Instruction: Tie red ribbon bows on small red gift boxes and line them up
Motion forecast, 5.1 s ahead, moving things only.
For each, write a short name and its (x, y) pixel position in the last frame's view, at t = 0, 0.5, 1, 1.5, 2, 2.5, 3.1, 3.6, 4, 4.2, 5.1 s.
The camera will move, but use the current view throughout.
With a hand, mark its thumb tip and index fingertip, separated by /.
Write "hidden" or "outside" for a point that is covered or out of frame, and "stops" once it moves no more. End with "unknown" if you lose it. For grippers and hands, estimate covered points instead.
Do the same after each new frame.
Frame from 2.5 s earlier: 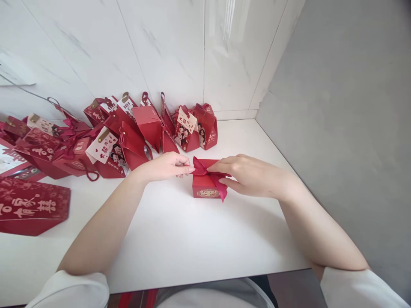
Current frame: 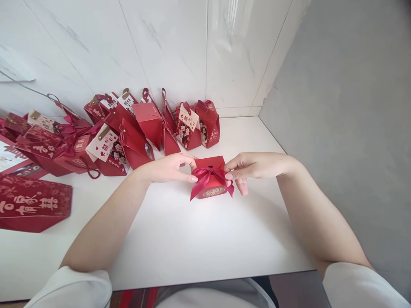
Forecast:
small red gift box with ribbon bow: (211, 177) (213, 181) (213, 181) (211, 180) (207, 182) (209, 187) (205, 191) (205, 184) (205, 184) (205, 183) (210, 185)
left hand: (200, 180)/(193, 176) (206, 171)/(207, 173) (208, 171)/(214, 169) (205, 160)/(204, 167) (199, 167)/(185, 178) (200, 186)/(197, 187) (199, 172)/(176, 174) (195, 177)/(177, 178) (193, 181)/(175, 175) (191, 180)/(175, 175) (212, 181)/(191, 181)
right hand: (226, 181)/(231, 188) (226, 181)/(229, 189) (226, 182)/(230, 191) (226, 182)/(231, 191) (228, 178)/(235, 186) (227, 177)/(234, 185) (224, 173)/(233, 185) (221, 176)/(230, 185) (221, 177)/(230, 186) (221, 175)/(232, 184) (214, 156)/(228, 174)

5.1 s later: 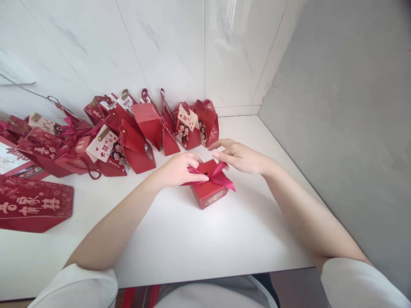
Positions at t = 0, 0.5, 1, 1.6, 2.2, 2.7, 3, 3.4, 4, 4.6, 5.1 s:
small red gift box with ribbon bow: (209, 184) (200, 181) (200, 176) (201, 182) (201, 190) (201, 190) (202, 189) (201, 190) (200, 189) (196, 192) (194, 192)
left hand: (211, 180)/(191, 180) (198, 152)/(194, 168) unknown
right hand: (213, 155)/(227, 173) (196, 188)/(196, 188) (196, 207)/(185, 193) (223, 237)/(210, 227) (219, 180)/(215, 180) (220, 182)/(218, 180) (213, 172)/(224, 180) (209, 159)/(210, 168) (214, 186)/(210, 174) (217, 175)/(211, 175) (217, 174)/(212, 175)

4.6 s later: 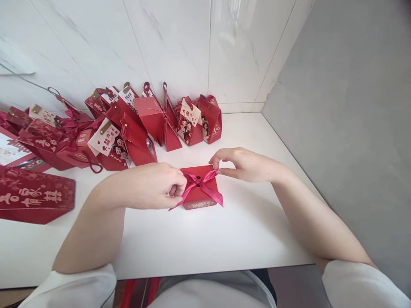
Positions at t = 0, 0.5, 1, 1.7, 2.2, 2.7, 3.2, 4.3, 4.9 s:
small red gift box with ribbon bow: (198, 187) (196, 188) (195, 188) (197, 187) (197, 186) (197, 187) (197, 186) (198, 186) (202, 177)
right hand: (220, 171)/(213, 171) (219, 170)/(214, 171) (213, 208)/(194, 157) (215, 200)/(194, 159) (215, 200)/(193, 161) (215, 200)/(195, 159) (215, 199)/(195, 159) (216, 198)/(195, 159) (216, 189)/(202, 152)

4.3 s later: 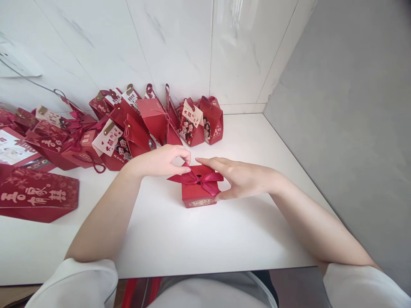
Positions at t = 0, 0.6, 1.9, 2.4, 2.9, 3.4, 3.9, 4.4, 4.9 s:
small red gift box with ribbon bow: (200, 187) (203, 177) (201, 179) (202, 161) (202, 154) stops
left hand: (191, 169)/(187, 169) (190, 168)/(181, 171) (183, 201)/(172, 203) (193, 178)/(200, 159) (194, 155)/(196, 145) (191, 150)/(196, 146) unknown
right hand: (218, 198)/(197, 159) (217, 189)/(204, 152) (218, 195)/(198, 167) (214, 171)/(210, 132) (210, 159)/(207, 140) (213, 152)/(209, 140) unknown

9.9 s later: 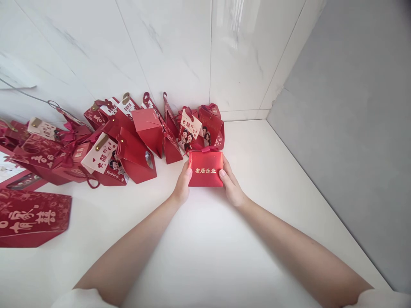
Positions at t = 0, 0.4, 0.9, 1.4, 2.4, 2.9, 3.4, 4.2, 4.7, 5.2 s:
left hand: (190, 166)/(197, 155) (189, 162)/(198, 158) (192, 167)/(201, 157) (188, 165)/(199, 158) (184, 164)/(193, 163) (184, 169)/(200, 162) (189, 168)/(201, 158) (183, 166)/(197, 157) (179, 173)/(197, 163) (194, 178)/(186, 155)
right hand: (221, 169)/(216, 152) (222, 169)/(212, 157) (222, 170)/(220, 153) (219, 172)/(217, 155) (224, 166)/(208, 165) (224, 168)/(217, 156) (226, 166)/(217, 153) (227, 163)/(215, 158) (222, 166)/(203, 180) (219, 166)/(204, 173)

